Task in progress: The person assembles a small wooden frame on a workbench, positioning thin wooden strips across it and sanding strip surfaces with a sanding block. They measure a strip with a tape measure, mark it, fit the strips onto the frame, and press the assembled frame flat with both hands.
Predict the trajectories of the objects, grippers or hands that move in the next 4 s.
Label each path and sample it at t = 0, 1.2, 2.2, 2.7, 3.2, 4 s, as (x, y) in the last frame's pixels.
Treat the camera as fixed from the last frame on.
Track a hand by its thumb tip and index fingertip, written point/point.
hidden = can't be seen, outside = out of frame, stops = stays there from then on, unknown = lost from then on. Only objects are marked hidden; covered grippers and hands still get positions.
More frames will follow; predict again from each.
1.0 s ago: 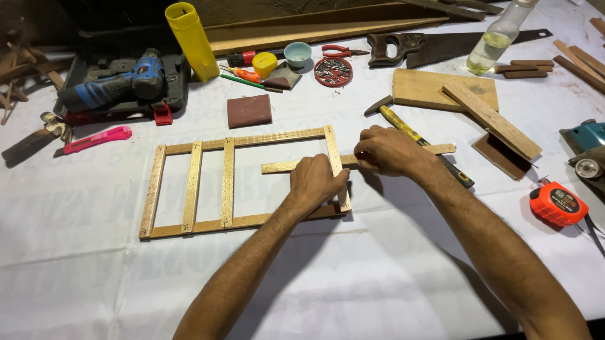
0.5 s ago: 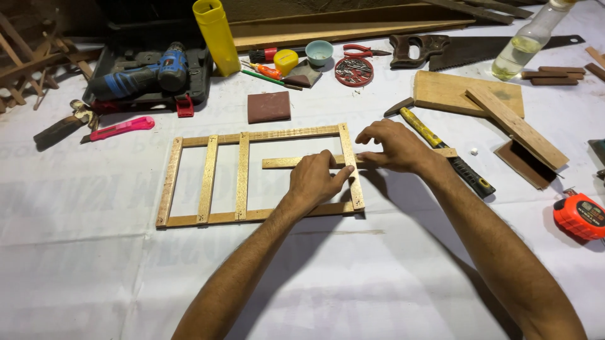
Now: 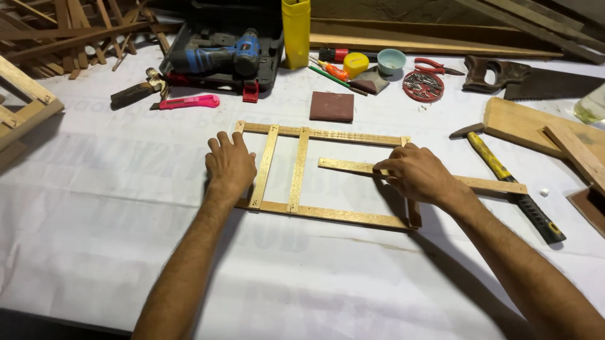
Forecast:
long thin light wooden strip: (420, 176) (370, 175) (325, 169) stops
left hand: (254, 157)/(235, 136) (243, 155)/(231, 146) (245, 158)/(234, 153) (288, 140)/(275, 128) (360, 137)/(349, 106) (379, 125)/(370, 94)
right hand: (388, 182)/(378, 171) (343, 172)/(337, 149) (326, 172)/(323, 155) (363, 162)/(360, 140) (395, 153)/(428, 108) (409, 149)/(442, 106)

